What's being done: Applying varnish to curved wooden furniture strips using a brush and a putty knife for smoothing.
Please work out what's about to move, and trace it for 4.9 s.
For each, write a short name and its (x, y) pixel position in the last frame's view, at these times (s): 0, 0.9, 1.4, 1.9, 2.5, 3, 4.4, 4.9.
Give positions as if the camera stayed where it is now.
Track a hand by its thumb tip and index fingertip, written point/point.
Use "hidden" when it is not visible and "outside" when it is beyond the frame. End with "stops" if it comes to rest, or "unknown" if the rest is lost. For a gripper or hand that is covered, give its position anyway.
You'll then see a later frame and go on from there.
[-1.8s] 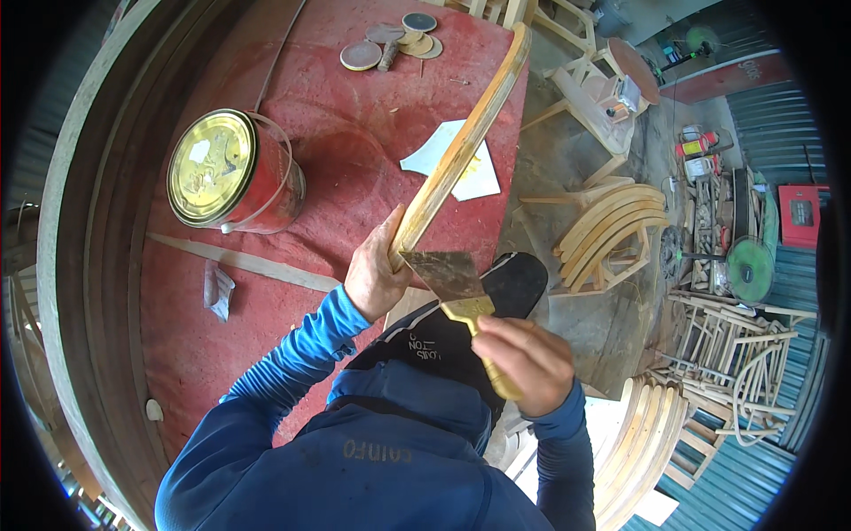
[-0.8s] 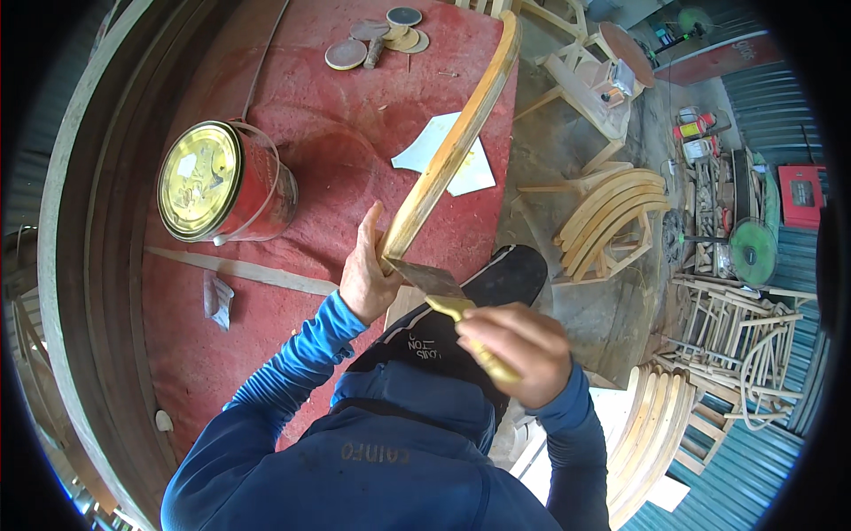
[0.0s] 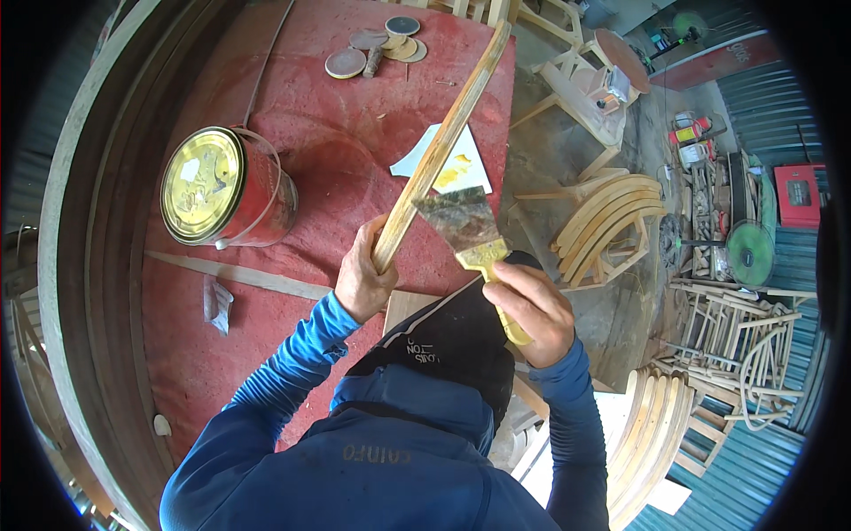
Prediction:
putty knife with yellow handle: (480, 254) (467, 265) (462, 275) (466, 273) (472, 258) (464, 259) (509, 203) (469, 226)
left hand: (386, 265)/(385, 217) (388, 266)/(388, 218) (389, 265)/(392, 217) (392, 266)/(390, 219) (392, 261)/(392, 217) (389, 259)/(387, 216) (372, 227)/(394, 227) (374, 224)/(398, 222)
right hand: (498, 307)/(488, 286) (486, 326)/(474, 301) (483, 324)/(475, 304) (486, 324)/(475, 300) (484, 318)/(476, 294) (488, 303)/(480, 283) (541, 206)/(537, 194) (491, 270)/(490, 256)

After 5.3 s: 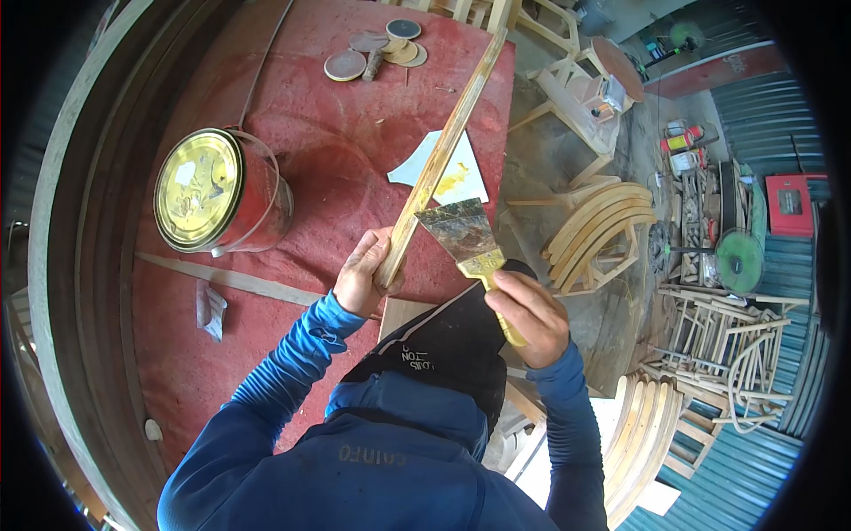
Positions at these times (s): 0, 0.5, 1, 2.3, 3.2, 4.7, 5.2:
putty knife with yellow handle: (479, 262) (477, 283) (481, 271) (515, 259) (500, 294) (510, 283) (497, 302)
curved wooden strip: (448, 141) (459, 151) (463, 151) (481, 155) (483, 151) (495, 158) (478, 151)
left hand: (379, 237)/(400, 232) (392, 243)/(408, 237) (393, 241)/(413, 237) (404, 237)/(422, 236) (414, 223)/(443, 220) (417, 230)/(437, 224) (407, 222)/(436, 217)
right hand: (498, 307)/(493, 291) (496, 331)/(489, 306) (495, 321)/(488, 299) (536, 298)/(540, 274) (508, 339)/(514, 327) (532, 324)/(535, 305) (509, 344)/(516, 331)

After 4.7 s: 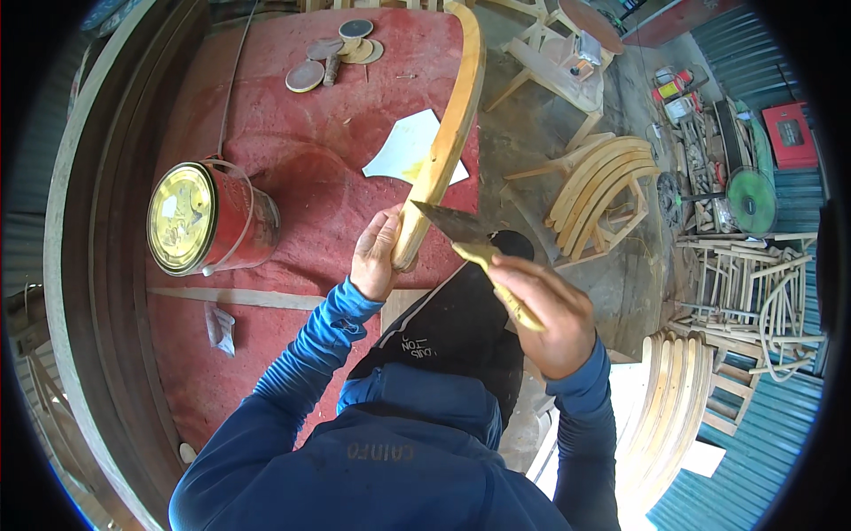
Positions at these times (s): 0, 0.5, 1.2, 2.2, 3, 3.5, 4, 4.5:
putty knife with yellow handle: (475, 251) (469, 274) (467, 273) (467, 248) (440, 290) (471, 176) (414, 287) (513, 152)
curved wooden strip: (453, 130) (431, 126) (439, 125) (419, 124) (427, 127) (421, 136) stops
left hand: (387, 216)/(409, 207) (374, 210)/(404, 200) (379, 209)/(408, 198) (363, 216)/(393, 205) (364, 219)/(390, 211) (347, 247)/(373, 238) stops
right hand: (509, 292)/(503, 269) (491, 317)/(493, 301) (491, 326)/(487, 308) (489, 292)/(486, 273) (462, 331)/(452, 306) (509, 161)/(502, 150) (437, 329)/(427, 308) (542, 176)/(540, 158)

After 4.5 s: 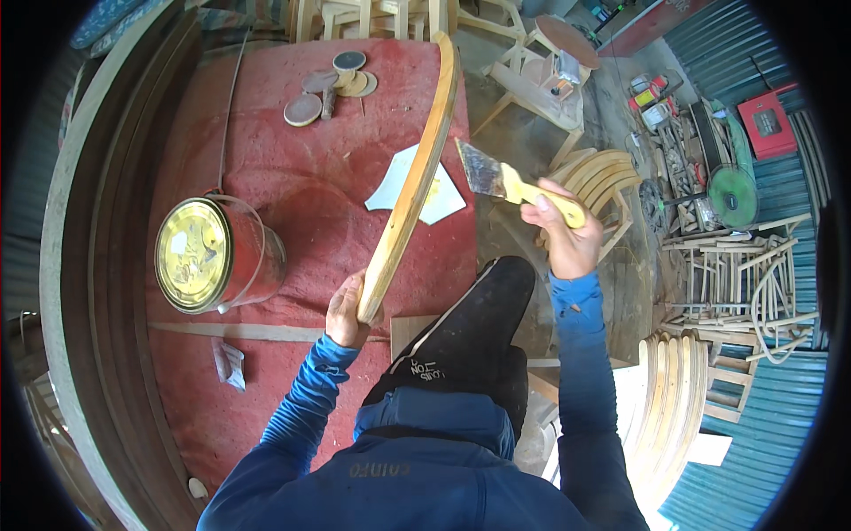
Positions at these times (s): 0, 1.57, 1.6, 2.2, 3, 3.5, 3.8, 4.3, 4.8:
putty knife with yellow handle: (512, 185) (597, 389) (599, 386) (598, 402) (598, 413) stops
curved wooden strip: (423, 173) (723, 261) (737, 266) (717, 244) (622, 208) (687, 228) (686, 229) (656, 227) (651, 226)
left hand: (352, 278)/(376, 273) (517, 277)/(510, 278) (528, 265)/(521, 267) (556, 212)/(562, 203) (505, 237)/(502, 223) (545, 204)/(539, 206) (569, 216)/(565, 220) (565, 224)/(563, 229) (552, 224)/(547, 226)
right hand: (540, 205)/(536, 188) (617, 405)/(608, 398) (618, 403)/(609, 395) (615, 409)/(610, 401) (614, 417)/(611, 409) stops

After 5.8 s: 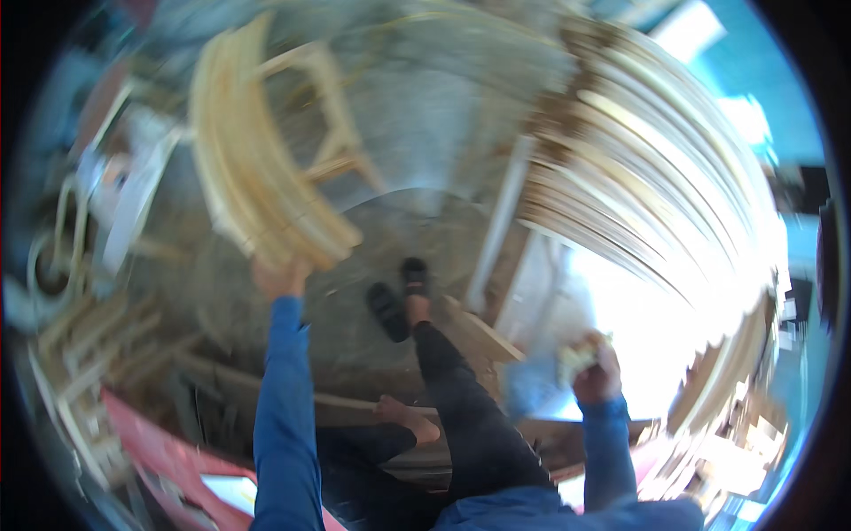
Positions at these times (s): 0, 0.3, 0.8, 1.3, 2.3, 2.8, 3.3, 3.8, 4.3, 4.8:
putty knife with yellow handle: (565, 368) (559, 356) (599, 345) (588, 333) (583, 324) (582, 310) (571, 297) (602, 258) (614, 285) (535, 354)
curved wooden strip: hidden hidden (674, 203) (674, 203) (697, 262) (682, 369) (322, 337) (226, 495) (246, 496) (252, 477)
left hand: (288, 255)/(252, 247) (417, 238)/(406, 198) (656, 189)/(674, 152) (666, 158)/(686, 134) (707, 235)/(732, 215) (608, 470)/(625, 444) outside outside outside outside/(342, 530)
right hand: (602, 345)/(583, 333) (607, 330)/(584, 328) (631, 332)/(620, 331) (619, 324)/(606, 326) (615, 315)/(597, 319) (613, 314)/(601, 308) (615, 293)/(601, 295) (628, 260)/(614, 262) (649, 279)/(637, 286) (588, 351)/(570, 357)

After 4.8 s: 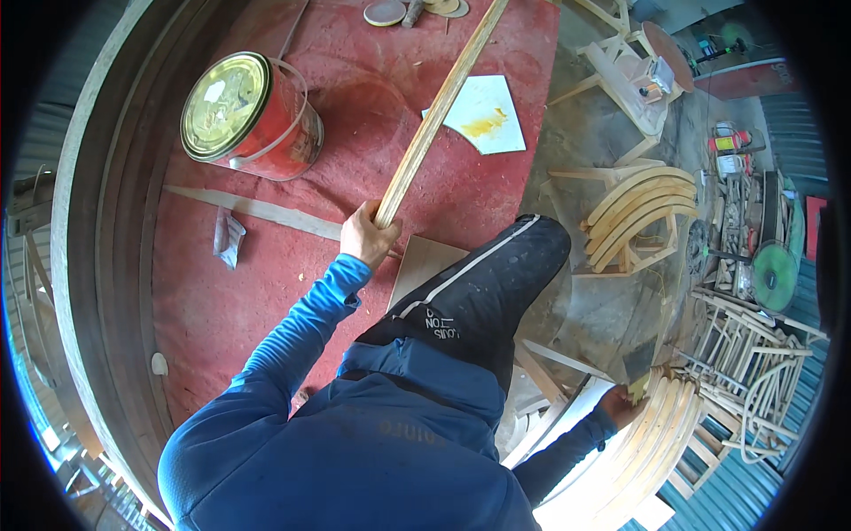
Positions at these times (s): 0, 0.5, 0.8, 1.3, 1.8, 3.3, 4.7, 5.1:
putty knife with yellow handle: (638, 382) (571, 252) (532, 176) (520, 121) (525, 136) (435, 173) (461, 188) (460, 193)
curved wooden strip: (437, 113) (436, 122) (429, 133) (445, 104) (436, 110) (452, 105) (440, 112) (440, 112)
left hand: (402, 223)/(387, 209) (399, 232)/(382, 208) (372, 275)/(362, 249) (390, 209)/(380, 186) stops
right hand: (649, 401)/(643, 396) (608, 269)/(600, 256) (540, 188)/(544, 176) (523, 130)/(521, 119) (538, 131)/(538, 125) (449, 219)/(429, 195) (487, 180)/(486, 176) (486, 183)/(483, 181)

